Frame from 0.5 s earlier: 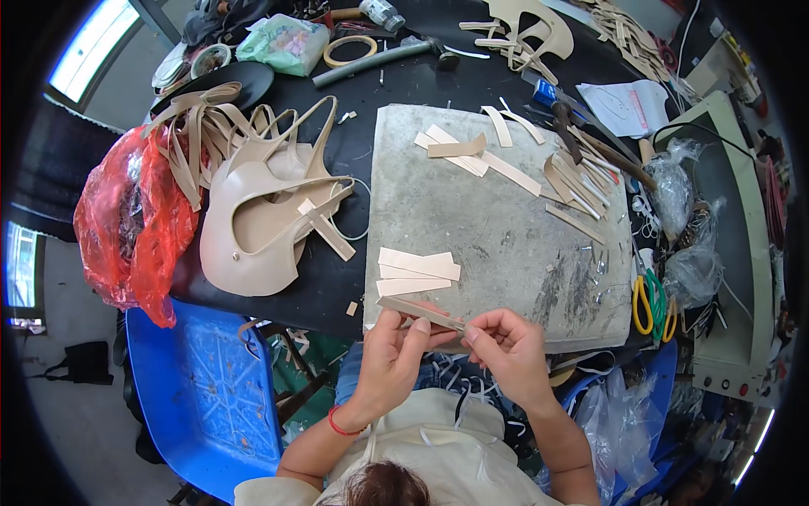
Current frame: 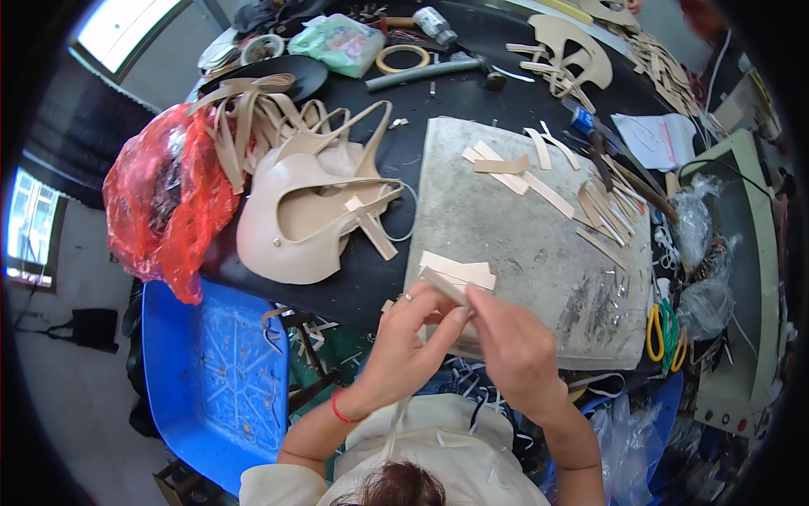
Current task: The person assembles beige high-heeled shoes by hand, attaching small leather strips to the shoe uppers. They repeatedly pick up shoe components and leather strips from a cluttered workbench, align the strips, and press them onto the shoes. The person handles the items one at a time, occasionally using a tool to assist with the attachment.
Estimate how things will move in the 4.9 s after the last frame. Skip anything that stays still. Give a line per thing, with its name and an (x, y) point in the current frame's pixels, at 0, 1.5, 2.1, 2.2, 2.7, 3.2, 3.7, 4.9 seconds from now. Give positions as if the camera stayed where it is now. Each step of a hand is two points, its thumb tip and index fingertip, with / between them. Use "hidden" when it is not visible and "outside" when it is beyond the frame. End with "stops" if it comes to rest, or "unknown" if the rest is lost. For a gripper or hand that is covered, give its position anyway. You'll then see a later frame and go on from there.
beige leather shoe upper: (284, 221) (378, 211) (384, 214) (381, 214) (380, 212) (412, 174) (440, 166) (587, 43)
tan leather strip: (445, 286) (404, 327) (421, 334) (427, 329) (424, 327) (446, 307) (470, 279) (600, 97)
left hand: (445, 307)/(452, 294) (394, 336)/(395, 297) (397, 339)/(405, 322) (398, 338)/(404, 322) (401, 334)/(407, 323) (417, 317)/(413, 301) (451, 272)/(444, 258) (598, 115)/(598, 84)
right hand: (483, 319)/(482, 295) (416, 327)/(414, 318) (412, 334)/(422, 321) (417, 333)/(436, 316) (428, 332)/(439, 317) (488, 306)/(496, 286) (495, 285)/(502, 282) (586, 274)/(588, 264)

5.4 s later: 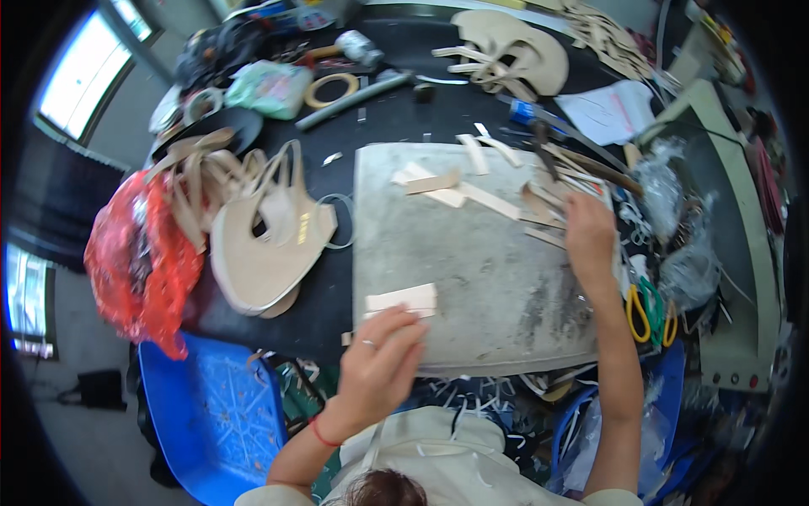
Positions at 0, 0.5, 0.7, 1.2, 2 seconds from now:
narrow beige strip with white tape: hidden (438, 274) (480, 271) (492, 298) (448, 350)
narrow beige strip with white tape: hidden (434, 387) (446, 371) (481, 319) (481, 319)
left hand: (418, 345)/(426, 326) (446, 319)/(446, 300) (438, 323)/(446, 303) (489, 316)/(493, 308) (447, 359)/(449, 355)
right hand: (574, 207)/(574, 199) (468, 296)/(461, 277) (500, 297)/(496, 279) (517, 319)/(514, 306) (469, 364)/(471, 356)

